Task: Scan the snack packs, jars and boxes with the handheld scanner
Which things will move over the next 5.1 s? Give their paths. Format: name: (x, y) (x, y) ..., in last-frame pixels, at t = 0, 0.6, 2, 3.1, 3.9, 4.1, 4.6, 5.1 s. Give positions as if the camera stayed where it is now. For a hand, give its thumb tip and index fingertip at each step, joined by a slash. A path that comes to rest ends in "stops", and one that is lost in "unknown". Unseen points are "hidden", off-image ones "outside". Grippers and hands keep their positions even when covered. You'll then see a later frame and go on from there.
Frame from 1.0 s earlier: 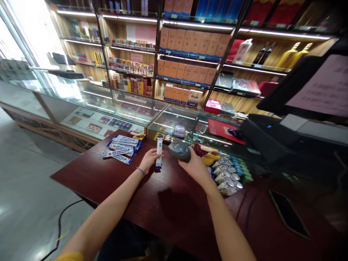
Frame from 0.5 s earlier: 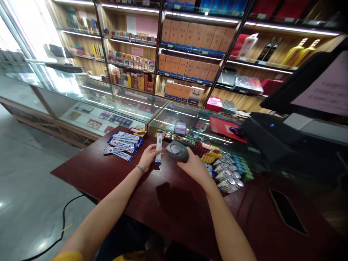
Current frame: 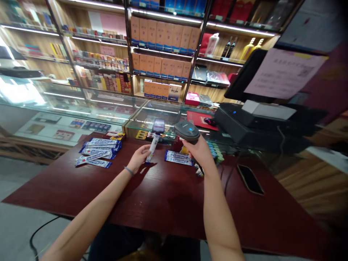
black handheld barcode scanner: (187, 132) (219, 129) (155, 144) (155, 145) (159, 145) (176, 137) (209, 130) (216, 129)
blue and white snack pack: (153, 148) (180, 157) hidden hidden hidden hidden hidden hidden
blue and white snack pack: (92, 157) (92, 157) (90, 157) (128, 146) (138, 149) (145, 148) (182, 162) (182, 163)
left hand: (153, 151)/(153, 147) (178, 163)/(184, 162) (112, 156)/(116, 149) (128, 142)/(130, 142) (137, 148)/(138, 145) (145, 149)/(146, 144) (176, 165)/(181, 163) (180, 167)/(185, 166)
right hand: (182, 141)/(184, 134) (209, 138)/(212, 140) (151, 154)/(153, 145) (154, 155)/(156, 144) (160, 155)/(160, 144) (174, 146)/(176, 136) (202, 139)/(204, 133) (208, 139)/(211, 134)

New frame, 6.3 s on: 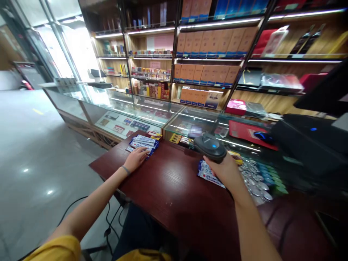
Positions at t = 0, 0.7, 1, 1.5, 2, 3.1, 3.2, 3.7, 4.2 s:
black handheld barcode scanner: (210, 147) (188, 155) (196, 152) (198, 154) (203, 151) (288, 148) (288, 148) (269, 146) (217, 145)
blue and white snack pack: (136, 152) (141, 156) (157, 147) (177, 150) (178, 150) (215, 181) (215, 181) stops
left hand: (147, 155)/(151, 152) (137, 157)/(141, 155) (152, 149)/(154, 150) (176, 150)/(178, 150) (176, 151)/(179, 151) (215, 185)/(219, 184) (216, 185)/(219, 184) (213, 176)/(215, 171) (158, 146)/(160, 141)
right hand: (204, 156)/(206, 149) (187, 165)/(189, 153) (194, 161)/(195, 149) (199, 165)/(201, 155) (203, 162)/(205, 150) (272, 159)/(276, 154) (272, 159)/(277, 154) (255, 156)/(261, 155) (210, 154)/(212, 147)

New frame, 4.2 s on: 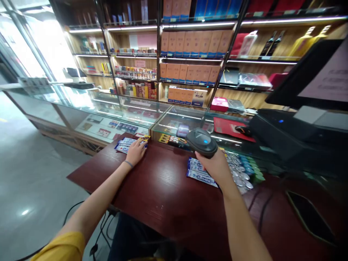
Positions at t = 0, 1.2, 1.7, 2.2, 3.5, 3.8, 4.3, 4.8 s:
black handheld barcode scanner: (202, 143) (191, 152) (194, 164) (198, 163) (247, 155) (244, 153) (217, 146) (176, 164)
blue and white snack pack: hidden (147, 141) (173, 153) (173, 152) (205, 166) (203, 164) (203, 164) hidden
left hand: (146, 148)/(148, 142) (148, 141)/(146, 137) (174, 152)/(173, 147) (173, 152)/(173, 145) (202, 165)/(208, 165) (197, 160)/(200, 157) (147, 148)/(150, 143) (127, 154)/(128, 149)
right hand: (195, 152)/(198, 144) (186, 160)/(191, 150) (194, 172)/(197, 161) (196, 172)/(200, 163) (233, 158)/(232, 156) (230, 157)/(235, 155) (208, 153)/(216, 144) (177, 170)/(177, 162)

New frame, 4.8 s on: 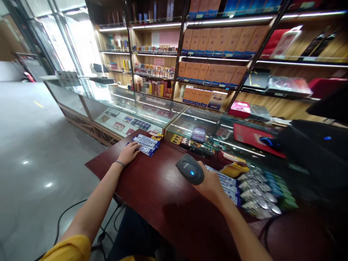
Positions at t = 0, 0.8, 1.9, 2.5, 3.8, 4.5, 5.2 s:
black handheld barcode scanner: (190, 170) (205, 162) (268, 159) (294, 164) (193, 165) (184, 171) (192, 166)
blue and white snack pack: (141, 149) (161, 143) (220, 169) (221, 178) hidden hidden hidden
blue and white snack pack: hidden hidden hidden hidden hidden (145, 146) (171, 154)
left hand: (140, 150)/(141, 146) (159, 144)/(160, 144) (215, 170)/(215, 168) (222, 186)/(224, 186) (147, 149)/(149, 145) (143, 148)/(146, 146) (174, 156)/(173, 153)
right hand: (191, 176)/(192, 167) (204, 172)/(206, 161) (260, 171)/(265, 156) (281, 175)/(290, 158) (193, 175)/(192, 163) (184, 178)/(182, 168) (192, 177)/(194, 167)

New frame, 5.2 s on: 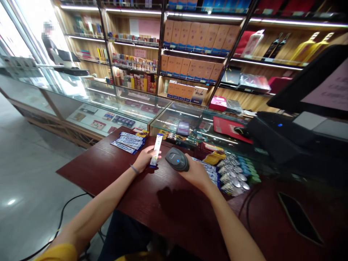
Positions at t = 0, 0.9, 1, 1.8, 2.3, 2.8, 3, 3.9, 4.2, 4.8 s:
black handheld barcode scanner: (177, 159) (227, 144) (238, 144) (252, 144) (209, 147) (175, 161) (176, 160) (185, 157) (184, 156) (221, 144)
blue and white snack pack: (157, 150) (190, 157) (202, 169) (205, 172) hidden hidden hidden hidden hidden hidden
blue and white snack pack: (123, 147) (123, 147) (123, 147) (123, 147) (123, 147) (126, 148) (126, 151) (162, 148) (163, 150) (193, 153)
left hand: (160, 152)/(159, 149) (186, 160)/(189, 155) (195, 170)/(200, 166) (202, 176)/(206, 172) (148, 151)/(153, 145) (123, 150)/(125, 145) (124, 151)/(126, 147) (160, 145)/(164, 146) (162, 148)/(164, 148) (186, 157)/(186, 153)
right hand: (178, 169)/(179, 160) (223, 155)/(226, 142) (232, 155)/(235, 142) (244, 155)/(247, 146) (205, 158)/(208, 144) (175, 170)/(177, 162) (177, 170)/(177, 160) (187, 167)/(188, 153) (186, 166)/(187, 155) (217, 155)/(220, 142)

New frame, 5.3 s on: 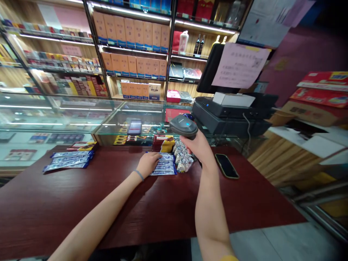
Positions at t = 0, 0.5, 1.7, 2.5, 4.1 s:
black handheld barcode scanner: (184, 127) (191, 126) (132, 153) (130, 157) (183, 127)
blue and white snack pack: hidden hidden (71, 165) (108, 155) (160, 156)
left hand: (159, 160)/(163, 159) (159, 160)/(162, 158) (69, 167)/(75, 161) (106, 157)/(110, 154) (155, 155)/(159, 153)
right hand: (180, 136)/(181, 130) (184, 136)/(187, 131) (134, 164)/(134, 152) (133, 166)/(135, 157) (178, 136)/(179, 128)

